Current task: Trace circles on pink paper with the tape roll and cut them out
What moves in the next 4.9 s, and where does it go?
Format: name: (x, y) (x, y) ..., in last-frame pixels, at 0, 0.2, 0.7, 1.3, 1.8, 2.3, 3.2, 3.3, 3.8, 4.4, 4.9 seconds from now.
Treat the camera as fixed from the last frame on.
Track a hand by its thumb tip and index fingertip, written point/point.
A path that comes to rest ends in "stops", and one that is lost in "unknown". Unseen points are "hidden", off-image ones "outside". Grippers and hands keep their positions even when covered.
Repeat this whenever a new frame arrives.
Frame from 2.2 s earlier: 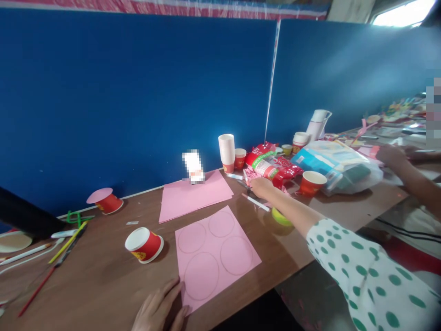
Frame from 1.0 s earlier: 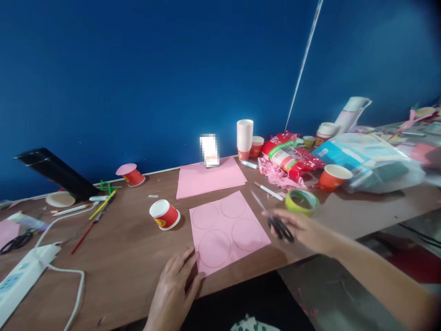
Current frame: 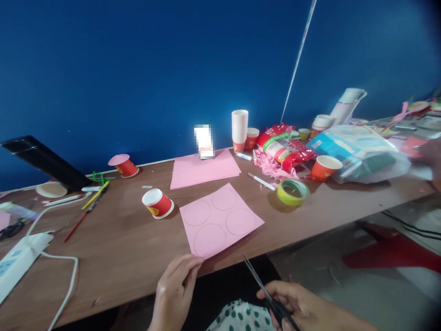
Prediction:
black-handled scissors: (269, 296) (268, 271) (267, 220) (258, 210) (260, 208) (250, 195) (241, 230) (240, 230) (228, 217) (225, 210) (225, 209)
pink paper with traced circles: (219, 219) (222, 213) (217, 217) (217, 214) (221, 206) (220, 190) (207, 177) (206, 175) (209, 175) stops
left hand: (196, 267)/(203, 263) (195, 253)/(200, 248) (179, 251)/(180, 251) (181, 221)/(178, 217) (195, 205)/(196, 204) (203, 194)/(204, 186) (185, 184)/(184, 181) stops
right hand: (279, 329)/(259, 301) (277, 310)/(259, 273) (265, 219)/(263, 220) (252, 212)/(255, 210) (253, 213)/(255, 208) (248, 202)/(247, 197) (237, 241)/(236, 232) (236, 242)/(234, 233) (224, 223)/(223, 217) (219, 218)/(220, 212) (219, 216)/(222, 212)

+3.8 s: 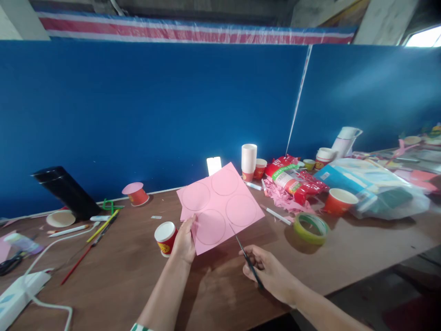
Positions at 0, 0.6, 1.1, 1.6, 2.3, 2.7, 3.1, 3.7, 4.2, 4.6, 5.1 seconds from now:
black-handled scissors: (247, 258) (243, 250) (244, 249) (244, 249) (245, 250) (245, 248) (245, 249) (252, 244) (255, 247) (253, 253) (253, 257)
pink paper with traced circles: (221, 206) (222, 208) (222, 208) (223, 208) (225, 212) (226, 211) (225, 212) (221, 222) (229, 238) (227, 225) (227, 223)
left hand: (196, 217)/(197, 213) (198, 217)/(198, 214) (198, 217)/(198, 214) (198, 217)/(198, 215) (202, 218)/(200, 217) (203, 218)/(201, 217) (203, 218)/(200, 217) (202, 219)/(200, 217) (215, 231)/(213, 225) (209, 223)/(206, 222) (207, 222)/(204, 219)
right hand: (243, 267)/(241, 258) (238, 260)/(237, 251) (238, 258)/(238, 251) (239, 258)/(240, 252) (239, 254)/(239, 253) (239, 253)/(240, 253) (240, 255)/(240, 253) (251, 250)/(247, 248) (254, 255)/(249, 250) (254, 266)/(251, 262) (256, 269)/(251, 265)

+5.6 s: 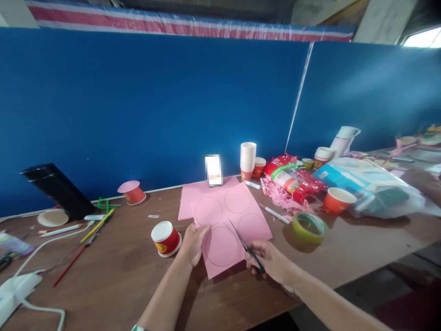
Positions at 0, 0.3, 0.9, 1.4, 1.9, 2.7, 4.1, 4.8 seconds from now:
black-handled scissors: (246, 246) (246, 245) (246, 244) (246, 244) (245, 241) (244, 238) (246, 233) (251, 227)
pink paper with traced circles: (229, 224) (229, 223) (228, 223) (229, 224) (232, 229) (234, 230) (228, 244) (222, 238)
left hand: (213, 224)/(214, 219) (213, 224)/(214, 218) (213, 224)/(214, 218) (214, 224)/(213, 223) (220, 227)/(222, 222) (220, 227)/(223, 222) (224, 232)/(228, 227) (220, 229)/(222, 223)
right hand: (244, 255)/(244, 255) (241, 254)/(243, 254) (241, 253)/(244, 255) (242, 250)/(241, 250) (241, 245)/(239, 244) (238, 244)/(240, 243) (237, 234)/(237, 231) (247, 228)/(246, 229)

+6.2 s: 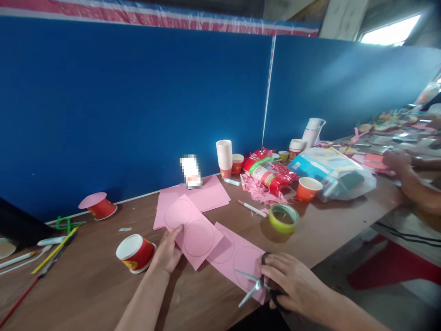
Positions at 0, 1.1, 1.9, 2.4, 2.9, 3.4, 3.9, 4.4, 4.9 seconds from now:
black-handled scissors: (260, 284) (261, 158) (236, 185) (220, 203) (218, 209) (227, 201) (230, 196) stops
pink paper with traced circles: (192, 230) (193, 231) (194, 230) (194, 229) (186, 221) (196, 221) (201, 218) (203, 221) (204, 226)
pink paper strip with two circles: (236, 258) (238, 164) (246, 189) stops
left hand: (185, 226)/(185, 219) (186, 226)/(186, 222) (185, 225)/(186, 220) (185, 224)/(184, 220) (182, 223)/(178, 219) (177, 223)/(174, 220) (177, 221)/(179, 220) (186, 226)/(186, 226) (190, 230)/(188, 229)
right hand: (278, 290)/(257, 273) (265, 160)/(259, 150) unknown

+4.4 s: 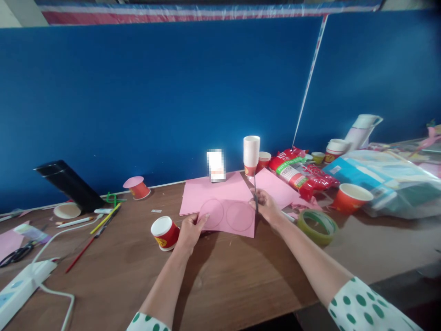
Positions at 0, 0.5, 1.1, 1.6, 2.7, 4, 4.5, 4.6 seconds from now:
black-handled scissors: (255, 194) (256, 195) (255, 194) (238, 225) (235, 223) stops
pink paper with traced circles: (227, 214) (228, 219) (218, 201) (202, 191) (216, 200) (213, 202) (213, 206) (213, 207)
left hand: (211, 216)/(210, 216) (214, 220)/(212, 219) (203, 210)/(200, 209) (193, 202)/(191, 199) (207, 208)/(205, 205) (208, 210)/(204, 205) (209, 210)/(208, 206) (211, 211)/(210, 207)
right hand: (249, 202)/(251, 191) (250, 201)/(252, 190) (249, 197)/(250, 193) (237, 235)/(233, 229) (233, 230)/(229, 227) (231, 230)/(229, 228) (231, 228)/(232, 229) (232, 228)/(233, 230)

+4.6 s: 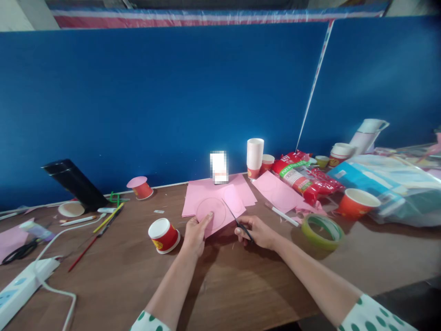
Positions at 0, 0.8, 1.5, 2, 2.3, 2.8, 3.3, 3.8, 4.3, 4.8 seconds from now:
black-handled scissors: (239, 224) (241, 225) (240, 223) (242, 218) (242, 218) (251, 208) (250, 207) (264, 191) (253, 203) (244, 211)
pink paper with traced circles: (216, 209) (217, 211) (217, 214) (222, 221) (222, 221) (218, 219) (210, 215) (211, 215) (217, 219) (229, 226)
small pink paper square: hidden hidden hidden (244, 204) (244, 204) (250, 210) (250, 211) (278, 190) (277, 194) (277, 194)
left hand: (214, 213)/(213, 209) (217, 215)/(216, 212) (219, 216)/(217, 214) (225, 220)/(226, 220) (226, 221)/(228, 221) (220, 217)/(219, 215) (212, 213)/(208, 209) (212, 213)/(210, 211) (218, 217)/(217, 216) (229, 227)/(225, 216)
right hand: (235, 231)/(237, 233) (236, 230)/(240, 232) (236, 229)/(240, 235) (239, 223)/(242, 231) (238, 225)/(242, 231) (244, 210)/(245, 208) (253, 218)/(253, 208) (269, 198)/(266, 186) (246, 207)/(250, 198) (236, 221)/(238, 207)

